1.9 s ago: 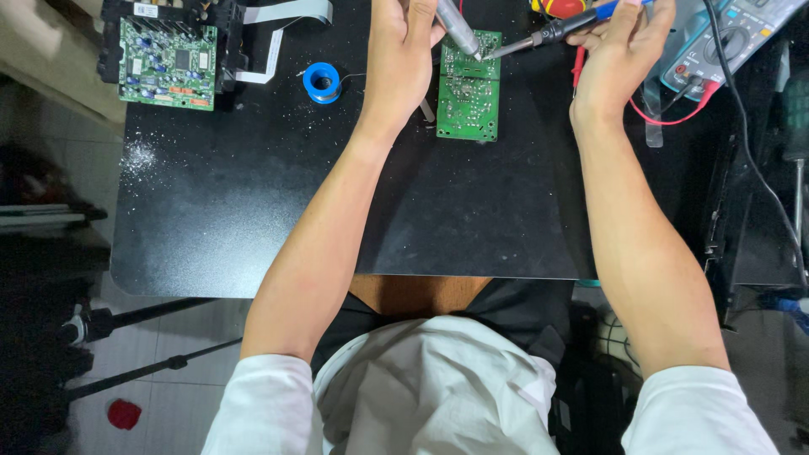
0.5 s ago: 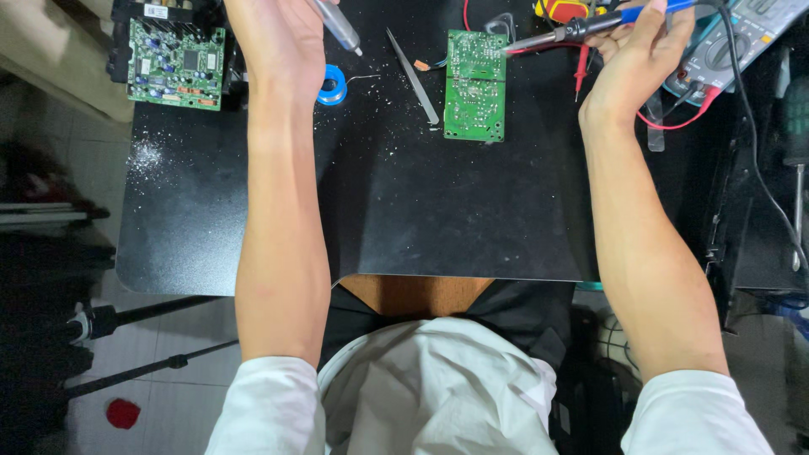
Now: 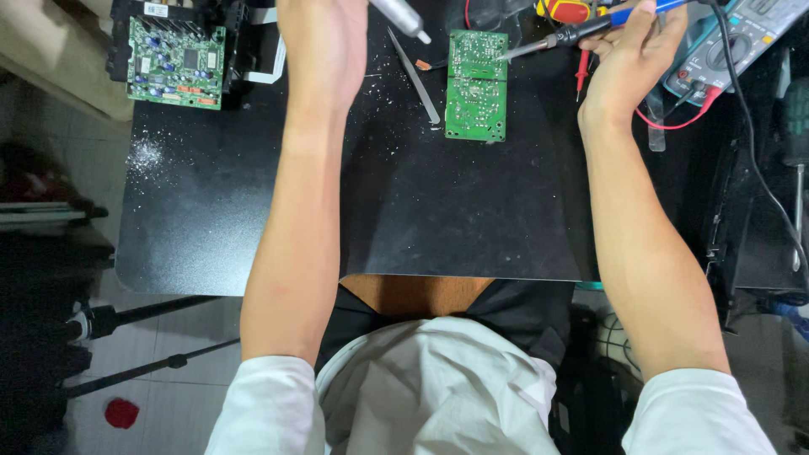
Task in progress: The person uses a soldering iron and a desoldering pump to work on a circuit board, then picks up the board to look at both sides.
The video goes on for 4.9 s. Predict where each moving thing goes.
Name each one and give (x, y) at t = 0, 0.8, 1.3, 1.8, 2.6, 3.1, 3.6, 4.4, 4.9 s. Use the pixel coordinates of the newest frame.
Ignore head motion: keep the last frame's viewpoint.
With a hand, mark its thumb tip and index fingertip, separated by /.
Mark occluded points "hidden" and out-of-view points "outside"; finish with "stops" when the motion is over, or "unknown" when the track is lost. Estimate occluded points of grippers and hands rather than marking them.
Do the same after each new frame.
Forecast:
blue-handled soldering iron: (597, 24) (594, 23) (595, 21) (592, 23) (592, 24) (593, 22) (632, 20) outside outside
silver and blue desoldering pump: hidden (481, 26) (447, 8) (460, 16) (484, 30) (485, 31) (432, 60) (372, 92) (394, 68)
right hand: (651, 7)/outside (645, 5)/outside (651, 3)/outside (646, 2)/outside (646, 5)/outside (644, 3)/outside (683, 1)/outside outside outside

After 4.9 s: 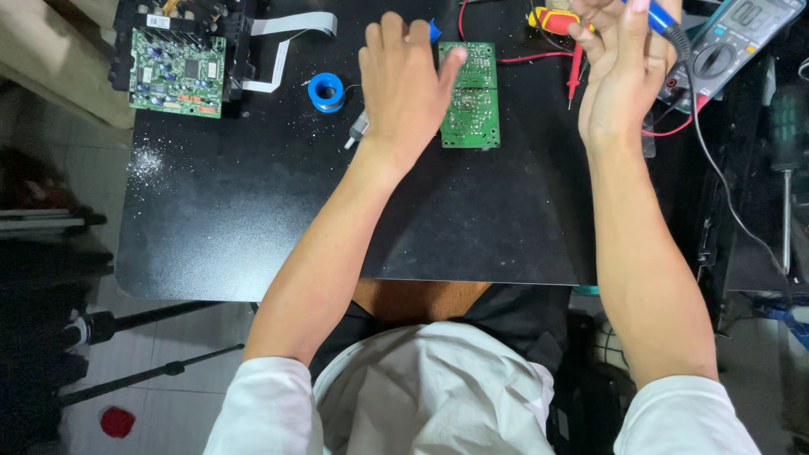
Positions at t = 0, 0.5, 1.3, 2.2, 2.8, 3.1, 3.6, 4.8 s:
blue-handled soldering iron: (655, 15) (595, 37) (572, 32) (569, 28) (564, 26) (564, 23) (636, 19) (613, 28)
green and tan circuit board: (470, 95) (491, 76) (476, 59) (488, 61) (491, 62) (491, 62) (515, 31) (520, 97)
left hand: (456, 57)/(424, 38) (505, 122)/(466, 45) (449, 33)/(494, 44) (474, 50)/(495, 35) (477, 51)/(489, 37) (475, 51)/(490, 36) (501, 72)/(486, 5) (486, 63)/(508, 63)
right hand: (641, 8)/outside (576, 31)/(575, 7) (500, 71)/(552, 42) (506, 62)/(551, 44) (502, 64)/(544, 38) (505, 63)/(546, 40) (578, 39)/(615, 20) (565, 32)/(601, 25)

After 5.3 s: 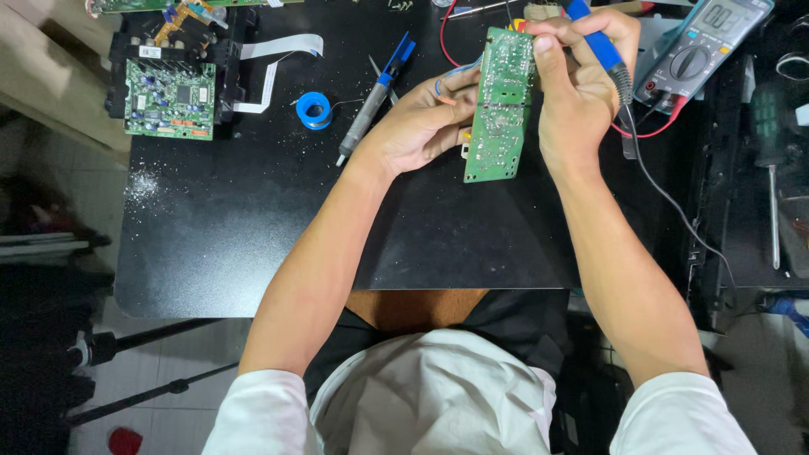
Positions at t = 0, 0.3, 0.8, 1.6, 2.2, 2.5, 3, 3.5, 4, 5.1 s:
blue-handled soldering iron: (592, 35) (589, 34) (578, 40) (641, 14) (623, 55) (631, 58) (623, 57) (621, 57) (619, 56) (612, 53)
green and tan circuit board: (501, 105) (498, 108) (491, 113) (472, 90) (502, 114) (493, 120) (491, 117) (488, 113) (487, 112) (486, 104)
left hand: (472, 100)/(500, 70) (479, 101)/(496, 66) (475, 98)/(492, 75) (457, 86)/(467, 54) (483, 109)/(499, 78) (476, 111)/(493, 85) (475, 110)/(491, 82) (471, 107)/(490, 85) (471, 104)/(493, 87) (469, 85)/(486, 84)
right hand: (545, 42)/(584, 29) (539, 39)/(578, 32) (529, 48)/(563, 36) (683, 16)/(623, 51) (705, 29)/(643, 47) (715, 22)/(660, 51) (703, 24)/(652, 45) (698, 23)/(645, 50) (690, 23)/(641, 46) (680, 28)/(634, 44)

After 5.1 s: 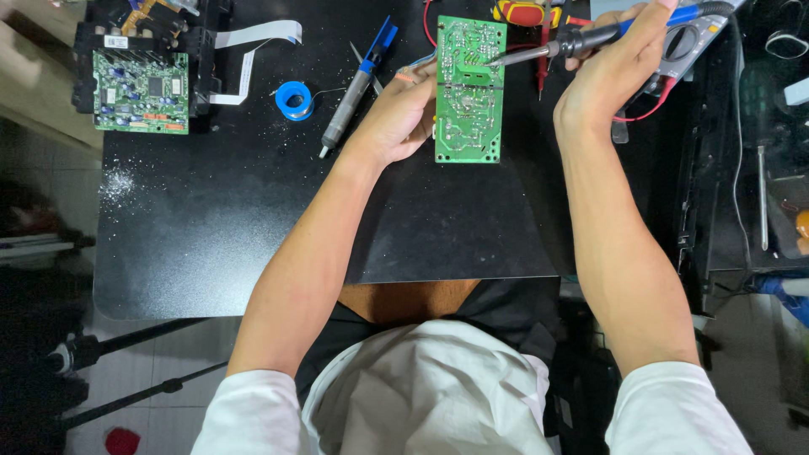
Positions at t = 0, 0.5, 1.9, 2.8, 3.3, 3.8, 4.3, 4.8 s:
blue-handled soldering iron: (599, 35) (631, 5) (599, 36) (591, 33) (592, 32) (588, 36) stops
left hand: (452, 70)/(470, 69) (453, 75)/(464, 59) (456, 97)/(452, 93) (452, 94)/(461, 75) (447, 88)/(458, 72) (451, 84)/(468, 61) (448, 72)/(475, 73) (451, 71)/(479, 60)
right hand: (668, 8)/(622, 25) (683, 1)/(629, 22) (671, 1)/(626, 25) (663, 4)/(618, 25) (662, 4)/(617, 26) (649, 6)/(605, 30) (641, 9)/(599, 36) (636, 7)/(595, 36)

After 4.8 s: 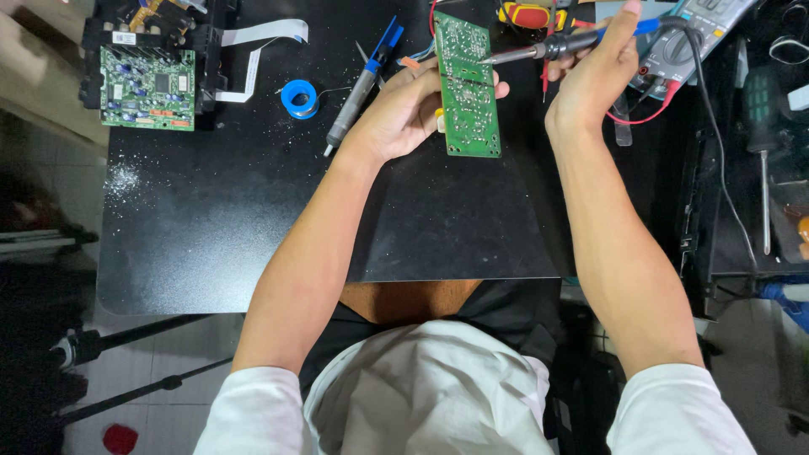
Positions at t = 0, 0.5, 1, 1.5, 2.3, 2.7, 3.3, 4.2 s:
blue-handled soldering iron: (587, 39) (647, 3) (533, 31) (517, 37) (521, 31) (552, 19) (619, 9) (620, 13)
green and tan circuit board: (468, 86) (457, 66) (463, 55) (471, 53) (474, 47) (502, 53) (561, 38) (559, 40)
small yellow and black transformer: hidden hidden hidden hidden hidden (455, 31) (434, 36) (445, 40)
left hand: (455, 71)/(484, 60) (438, 64)/(448, 29) (450, 62)/(454, 23) (461, 61)/(461, 29) (460, 61)/(459, 33) (451, 45)/(455, 21) (433, 40)/(452, 6) (455, 55)/(477, 19)
right hand: (639, 10)/(598, 38) outside/(616, 8) (469, 83)/(525, 25) (459, 90)/(505, 39) (464, 87)/(510, 32) (502, 55)/(541, 13) (600, 23)/outside (607, 22)/outside

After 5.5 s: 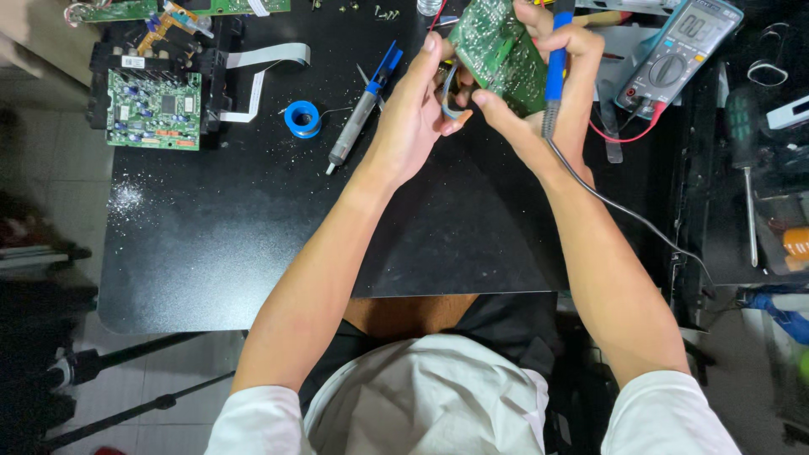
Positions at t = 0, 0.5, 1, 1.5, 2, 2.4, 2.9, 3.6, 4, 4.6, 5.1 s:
blue-handled soldering iron: (560, 38) (559, 36) (579, 38) (580, 38) (567, 39) (563, 41) (559, 41) (547, 39) (536, 39) stops
green and tan circuit board: (502, 53) (481, 66) (488, 74) (493, 78) (478, 75) (488, 78) (477, 73) (480, 70) (472, 72) (466, 67) (464, 62)
left hand: (433, 45)/(474, 44) (440, 53)/(468, 39) (458, 65)/(483, 53) (470, 77)/(489, 60) (449, 57)/(479, 49) (460, 69)/(483, 70) (449, 60)/(476, 54) (440, 56)/(470, 47) (431, 53)/(469, 44) (441, 52)/(455, 44) (458, 74)/(446, 40)
right hand: (479, 94)/(548, 48) (479, 87)/(543, 61) (516, 64)/(566, 53) (512, 65)/(567, 52) (520, 58)/(556, 56) (487, 72)/(551, 53) (495, 65)/(543, 45) (477, 78)/(529, 56) (469, 89)/(520, 58) (496, 70)/(522, 64) (495, 70)/(521, 57)

